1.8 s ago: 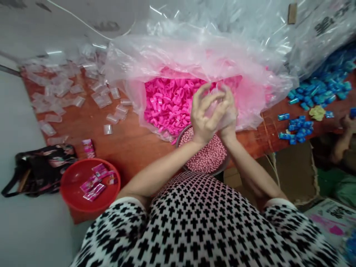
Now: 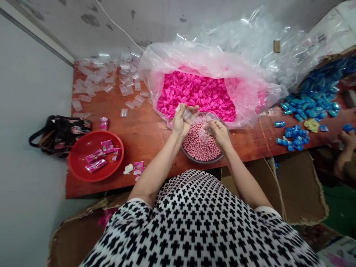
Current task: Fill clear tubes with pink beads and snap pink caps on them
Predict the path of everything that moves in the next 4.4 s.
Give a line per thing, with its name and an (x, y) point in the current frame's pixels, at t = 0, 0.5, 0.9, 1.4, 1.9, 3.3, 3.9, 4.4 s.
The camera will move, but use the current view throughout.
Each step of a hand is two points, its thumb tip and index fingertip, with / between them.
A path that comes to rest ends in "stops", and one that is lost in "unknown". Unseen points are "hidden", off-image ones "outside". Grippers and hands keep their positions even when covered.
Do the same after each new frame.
clear plastic tube: (188, 116) (175, 110) (197, 156) (201, 155) (186, 154) (210, 153) (205, 138) (207, 140)
left hand: (182, 100)/(187, 105) (175, 105)/(180, 108) (202, 152)/(199, 148) (202, 154)/(197, 150) (197, 158)/(188, 146) (201, 144)/(203, 138) (203, 133)/(202, 130) (207, 139)/(207, 127)
right hand: (209, 123)/(207, 124) (203, 136)/(208, 134) (198, 157)/(204, 156) (204, 152)/(203, 155) (206, 140)/(210, 134) (209, 160)/(210, 145) (206, 143)/(207, 137) (201, 145)/(203, 134)

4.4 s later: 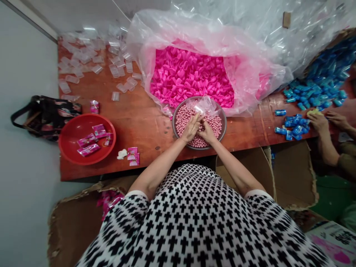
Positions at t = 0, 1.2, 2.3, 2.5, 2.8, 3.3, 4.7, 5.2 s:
clear plastic tube: (201, 125) (194, 130) (183, 114) (184, 108) (192, 107) (194, 111) (192, 109) (186, 118)
pink cap: hidden hidden hidden (216, 76) (195, 100) (201, 107) (198, 104) (194, 114)
left hand: (200, 123)/(201, 111) (196, 128)/(198, 126) (183, 101)/(184, 100) (183, 94)/(184, 93) (189, 96)/(191, 94) (188, 101)/(191, 100) (186, 99)/(189, 95) (182, 109)/(185, 106)
right hand: (195, 131)/(198, 120) (197, 132)/(196, 129) (207, 66)/(205, 66) (203, 65)/(202, 62) (193, 91)/(189, 87) (199, 103)/(195, 98) (207, 104)/(202, 93) (199, 112)/(196, 106)

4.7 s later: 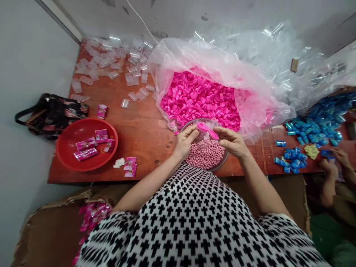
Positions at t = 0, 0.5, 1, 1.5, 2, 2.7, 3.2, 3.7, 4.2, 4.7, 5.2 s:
clear plastic tube: (199, 131) (192, 138) (200, 152) (190, 159) (152, 125) stops
pink cap: (207, 130) (201, 136) (203, 149) (192, 154) (151, 120) stops
clear plastic tube: hidden hidden hidden hidden (206, 146) (201, 147) (203, 142) (194, 133) (191, 127) (192, 129) (189, 127)
left hand: (200, 131)/(201, 125) (193, 137)/(195, 132) (197, 150)/(202, 146) (184, 154)/(187, 150) (180, 144)/(180, 136) (201, 148)/(201, 146) (201, 142)/(204, 139) (194, 133)/(195, 131) (191, 128)/(192, 127) (193, 128)/(194, 127) (190, 128)/(191, 126)
right hand: (219, 141)/(215, 128) (210, 146)/(207, 136) (203, 148)/(198, 142) (194, 154)/(194, 150) (204, 147)/(205, 147) (203, 152)/(200, 145) (203, 147)/(202, 141) (215, 113)/(213, 113) (216, 96)/(217, 93) (206, 110)/(206, 110) (195, 107)/(196, 104)

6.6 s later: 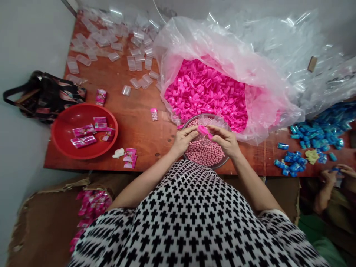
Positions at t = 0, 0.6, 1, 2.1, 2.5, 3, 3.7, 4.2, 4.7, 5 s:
clear plastic tube: (199, 133) (190, 154) (172, 135) (157, 123) stops
pink cap: (204, 131) (192, 151) (176, 133) (161, 119) stops
clear plastic tube: hidden hidden (204, 142) (204, 143) (205, 143) (200, 134) (199, 129) (206, 139) stops
pink cap: hidden hidden hidden hidden hidden hidden (232, 112) (211, 136) (210, 141) (209, 137)
left hand: (199, 132)/(200, 127) (190, 150)/(194, 147) (172, 133)/(173, 129) (205, 146)/(205, 143) (205, 145)/(206, 143) (200, 136)/(199, 133) (203, 131)/(203, 128) (208, 142)/(210, 135) (207, 144)/(209, 142) (208, 143)/(211, 138)
right hand: (211, 139)/(207, 129) (193, 148)/(192, 149) (197, 145)/(198, 141) (204, 149)/(203, 142) (206, 149)/(206, 145) (224, 128)/(221, 127) (231, 116)/(230, 113) (214, 140)/(210, 132) (212, 146)/(207, 138) (211, 142)/(207, 134)

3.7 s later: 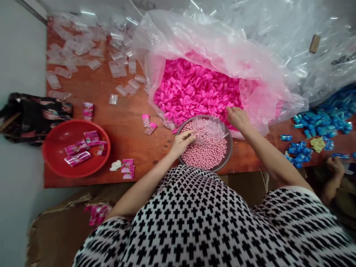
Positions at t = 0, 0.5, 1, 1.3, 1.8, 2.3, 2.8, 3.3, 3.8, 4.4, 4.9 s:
clear plastic tube: (192, 135) (201, 141) (201, 144) (201, 142) (200, 140) (195, 145) (198, 142) (202, 144) (202, 146) (200, 149) (192, 151)
pink cap: (228, 110) (205, 138) (205, 143) (204, 140) (204, 137) (213, 148) (218, 143) (206, 143) (206, 145) (204, 147) (193, 145)
left hand: (196, 137)/(197, 132) (203, 149)/(205, 141) (202, 153)/(204, 149) (202, 152)/(206, 144) (202, 151)/(205, 141) (194, 150)/(195, 150) (199, 150)/(201, 144) (203, 153)/(207, 146) (204, 154)/(207, 147) (198, 156)/(201, 149) (189, 151)/(192, 145)
right hand: (227, 114)/(226, 111) (208, 149)/(203, 140) (206, 155)/(200, 147) (205, 151)/(200, 143) (205, 147)/(201, 140) (212, 155)/(211, 149) (218, 151)/(217, 143) (207, 155)/(203, 146) (207, 156)/(201, 148) (207, 154)/(201, 148) (193, 150)/(189, 147)

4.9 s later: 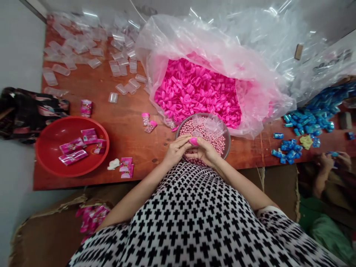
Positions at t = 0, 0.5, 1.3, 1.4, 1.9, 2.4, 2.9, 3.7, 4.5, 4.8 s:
clear plastic tube: (192, 147) (156, 131) stops
pink cap: (194, 141) (161, 128) stops
clear plastic tube: hidden (208, 139) (206, 143) (206, 143) (189, 137) (180, 133) (186, 135) (186, 142) (176, 142) (138, 128)
pink cap: hidden hidden hidden hidden hidden (187, 99) (189, 133) (194, 140) (178, 136) (141, 123)
left hand: (191, 144)/(194, 139) (171, 136)/(172, 132) (205, 144)/(206, 140) (204, 144)/(206, 141) (190, 143)/(191, 137) (179, 136)/(180, 130) (188, 138)/(189, 132) (190, 144)/(191, 136) (174, 140)/(177, 134) (140, 129)/(140, 125)
right hand: (196, 141)/(192, 140) (210, 138)/(209, 135) (209, 146)/(209, 139) (208, 147)/(206, 141) (198, 132)/(199, 129) (188, 102)/(186, 101) (190, 137)/(187, 132) (207, 143)/(202, 136) (177, 133)/(174, 136) (156, 133)/(160, 128)

